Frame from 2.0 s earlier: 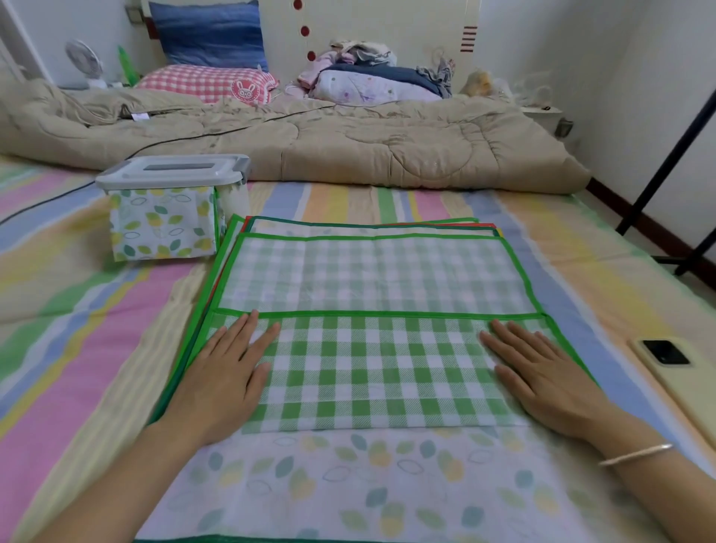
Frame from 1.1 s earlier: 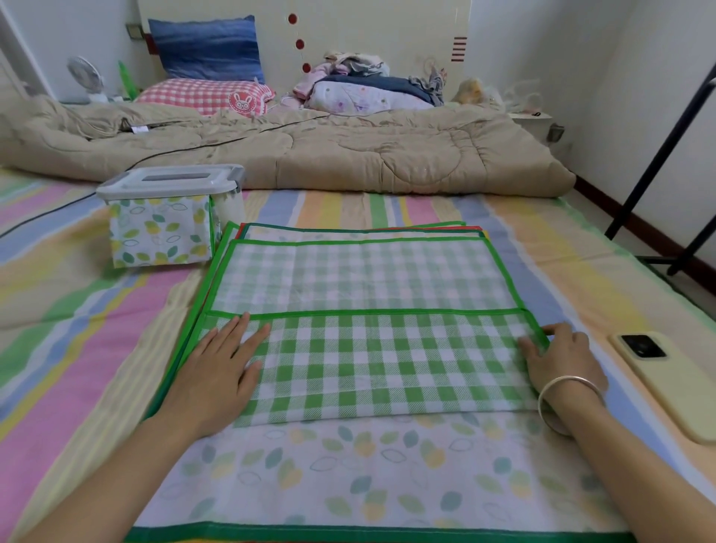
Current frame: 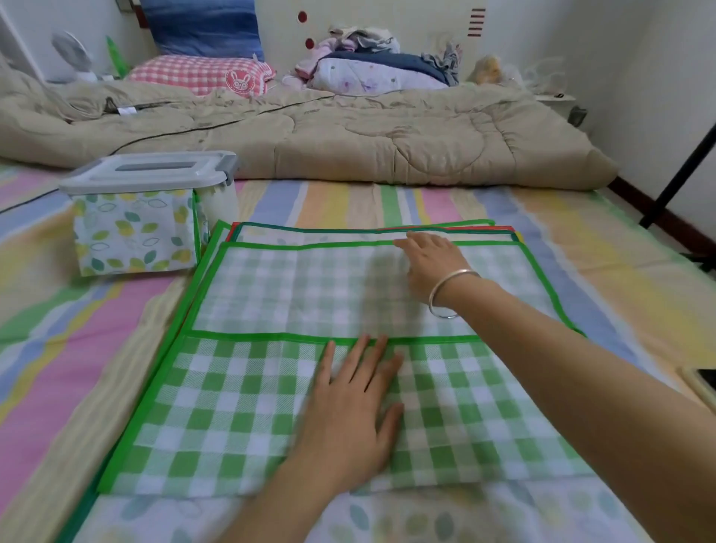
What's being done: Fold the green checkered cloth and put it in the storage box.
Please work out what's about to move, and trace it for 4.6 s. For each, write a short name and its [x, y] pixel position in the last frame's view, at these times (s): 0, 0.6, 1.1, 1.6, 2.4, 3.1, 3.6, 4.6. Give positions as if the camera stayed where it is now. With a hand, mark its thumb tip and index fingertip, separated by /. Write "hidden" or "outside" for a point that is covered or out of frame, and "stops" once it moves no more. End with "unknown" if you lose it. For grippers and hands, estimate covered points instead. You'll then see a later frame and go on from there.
green checkered cloth: [375, 345] [380, 343] [384, 385] [387, 400] [394, 415] stops
left hand: [399, 396]/[398, 348] [399, 397]/[396, 347] [398, 425]/[374, 449] [367, 502]/[362, 468] [389, 438]/[379, 395] [398, 416]/[378, 345] [392, 421]/[375, 345] [371, 386]/[365, 337]
right hand: [411, 268]/[396, 238] [427, 238]/[428, 225] [431, 431]/[421, 417] [449, 469]/[446, 462] [452, 506]/[455, 504] [413, 383]/[389, 361] [496, 364]/[515, 330] [417, 398]/[412, 340]

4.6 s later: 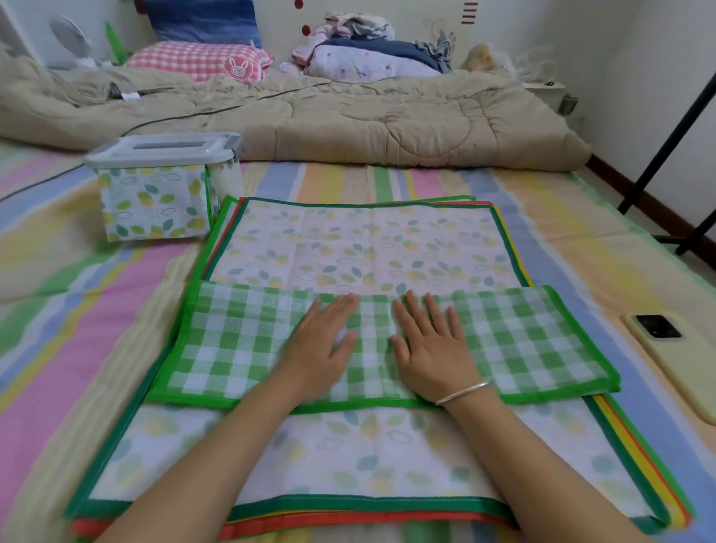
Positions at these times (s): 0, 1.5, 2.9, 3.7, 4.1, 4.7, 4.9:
green checkered cloth: [378, 347] [356, 350] [357, 350] [312, 354] [309, 351] [303, 353] [304, 354]
left hand: [361, 327]/[357, 290] [449, 351]/[453, 347] [495, 381]/[461, 320] [419, 338]/[413, 294] [413, 336]/[410, 294] [411, 363]/[400, 319] [412, 364]/[399, 302]
right hand: [399, 335]/[398, 294] [520, 321]/[505, 335] [532, 325]/[521, 328] [430, 384]/[410, 335] [451, 328]/[433, 325] [427, 344]/[429, 298] [426, 345]/[429, 298]

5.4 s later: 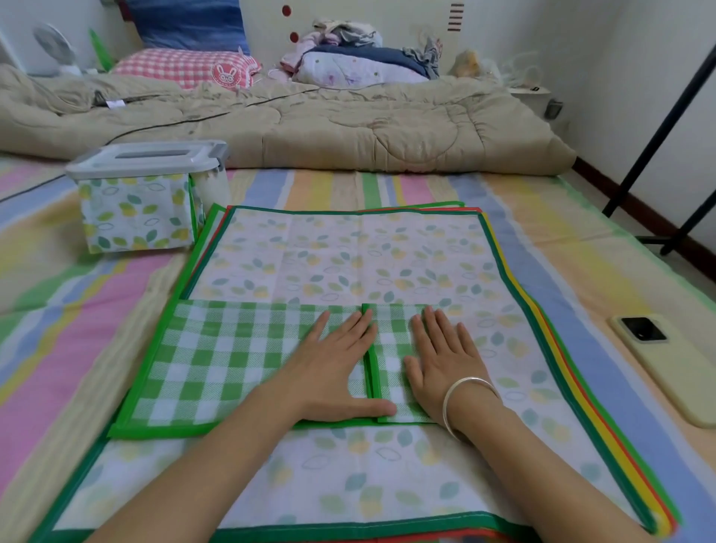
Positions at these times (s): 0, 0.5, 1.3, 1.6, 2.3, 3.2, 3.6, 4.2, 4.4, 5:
green checkered cloth: [291, 360] [328, 361] [370, 364] [371, 364] [374, 365] [388, 370] [404, 366] [415, 368] stops
left hand: [394, 405]/[377, 317] [414, 417]/[386, 323] [237, 341]/[211, 342] [243, 354]/[209, 369] [242, 353]/[242, 362] [359, 315]/[347, 329] [390, 347]/[387, 332] [401, 395]/[389, 330] [402, 395]/[389, 331] [398, 376]/[391, 324]
right hand: [415, 355]/[416, 307] [416, 333]/[389, 286] [327, 354]/[329, 311] [327, 363]/[326, 314] [320, 383]/[320, 318] [366, 284]/[360, 283] [382, 306]/[399, 301] [402, 291]/[405, 281] [434, 297]/[425, 273] [395, 353]/[397, 310]

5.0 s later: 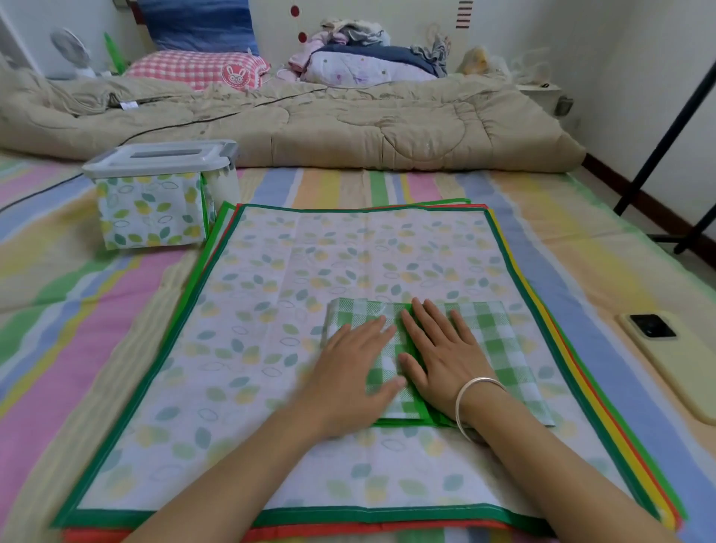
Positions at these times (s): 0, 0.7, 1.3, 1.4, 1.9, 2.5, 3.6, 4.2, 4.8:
green checkered cloth: [420, 362] [421, 363] [419, 365] [417, 363] [423, 361] [427, 362] [428, 355] [381, 341] [369, 356]
left hand: [405, 369]/[398, 319] [362, 278]/[331, 289] [391, 352]/[377, 302] [394, 351]/[397, 302] [426, 384]/[419, 325] [440, 395]/[433, 334] [442, 396]/[420, 332] [378, 321]/[363, 313] [361, 332]/[358, 292]
right hand: [402, 347]/[403, 305] [399, 351]/[401, 304] [409, 356]/[402, 306] [411, 354]/[404, 306] [423, 347]/[421, 298] [502, 344]/[517, 320] [444, 396]/[482, 324] [405, 395]/[376, 333] [380, 431]/[365, 397]

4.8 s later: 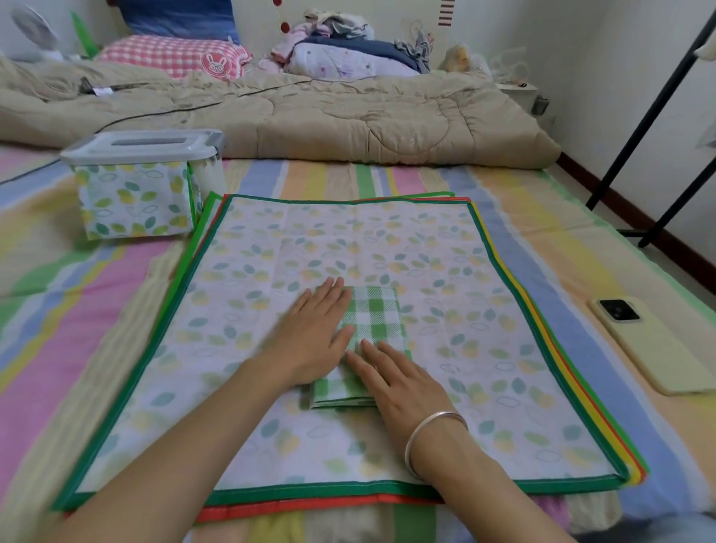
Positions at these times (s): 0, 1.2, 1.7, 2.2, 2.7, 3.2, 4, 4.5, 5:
green checkered cloth: [360, 341] [364, 348] [344, 309] [130, 228] [145, 205] [144, 210] [136, 210] [131, 207] [131, 207]
left hand: [352, 319]/[349, 280] [364, 348]/[347, 293] [330, 301]/[296, 269] [75, 242]/[63, 226] [111, 219]/[75, 186] [114, 224]/[84, 204] [123, 225]/[42, 198] [267, 305]/[268, 300] [352, 487]/[361, 374]
right hand: [373, 411]/[357, 381] [406, 312]/[406, 298] [366, 329]/[378, 301] [188, 204]/[181, 186] [199, 195]/[202, 186] [197, 200]/[200, 197] [178, 200]/[206, 194] [316, 317]/[310, 293] [384, 507]/[366, 397]

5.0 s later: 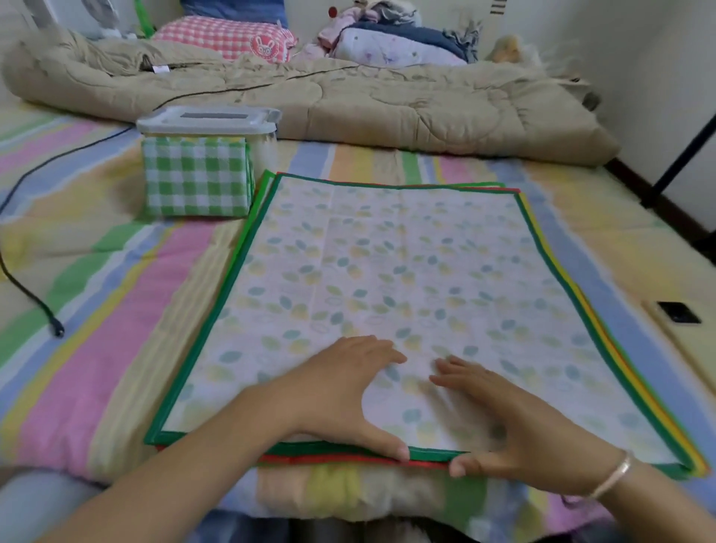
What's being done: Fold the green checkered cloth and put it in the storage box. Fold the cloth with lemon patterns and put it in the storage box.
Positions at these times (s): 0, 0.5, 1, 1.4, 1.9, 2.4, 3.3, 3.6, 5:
lemon-patterned cloth with dark green trim: [401, 286] [399, 282] [404, 301] [400, 299] [396, 305] [403, 303] [407, 295] [401, 297] [378, 288]
left hand: [409, 449]/[416, 348] [400, 403]/[403, 389] [377, 303]/[354, 290] [371, 283]/[364, 264] [362, 283]/[348, 271] [342, 287]/[335, 254] [335, 304]/[325, 265] [332, 307]/[324, 266] [441, 337]/[430, 292]
right hand: [445, 468]/[423, 369] [466, 375]/[477, 395] [450, 281]/[456, 293] [437, 267]/[441, 277] [428, 271]/[434, 278] [426, 280]/[434, 283] [394, 301]/[392, 287] [387, 342]/[385, 320] [523, 336]/[501, 294]

